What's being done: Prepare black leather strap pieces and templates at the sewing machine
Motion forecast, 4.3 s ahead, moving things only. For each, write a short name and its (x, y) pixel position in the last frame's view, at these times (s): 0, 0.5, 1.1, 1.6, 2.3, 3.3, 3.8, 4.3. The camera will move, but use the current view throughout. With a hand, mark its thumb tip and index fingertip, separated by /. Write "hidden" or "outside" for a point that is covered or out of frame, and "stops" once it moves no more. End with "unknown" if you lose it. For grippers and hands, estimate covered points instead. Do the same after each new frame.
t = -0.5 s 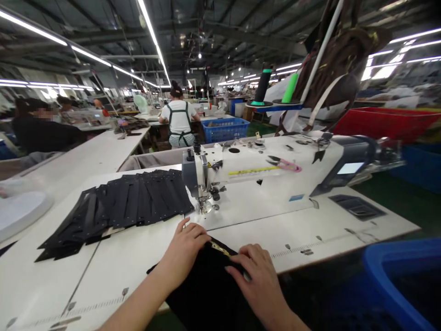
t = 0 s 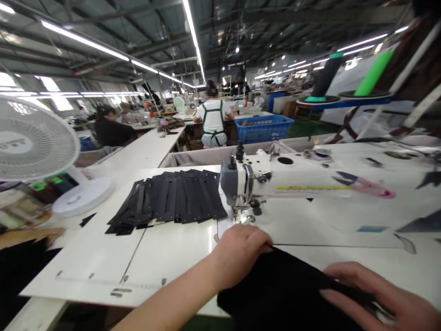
black fabric panel with gold zipper: (286, 294) (302, 275) (287, 285) (292, 290) (291, 298) (265, 268) (265, 268) hidden
left hand: (271, 250)/(275, 251) (205, 252)/(213, 242) outside/(262, 249) outside/(251, 245) (244, 259)/(237, 226) (202, 220)/(203, 205) outside (64, 330)/(76, 330)

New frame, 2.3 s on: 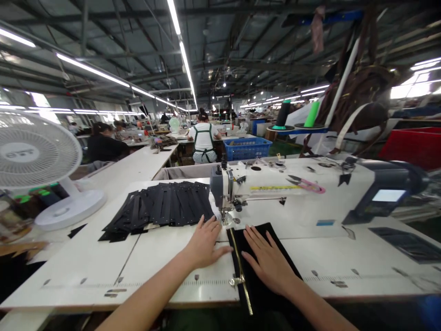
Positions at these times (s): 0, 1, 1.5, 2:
black fabric panel with gold zipper: (265, 271) (246, 252) (246, 252) hidden
left hand: (230, 247)/(225, 223) (195, 220)/(196, 209) outside outside

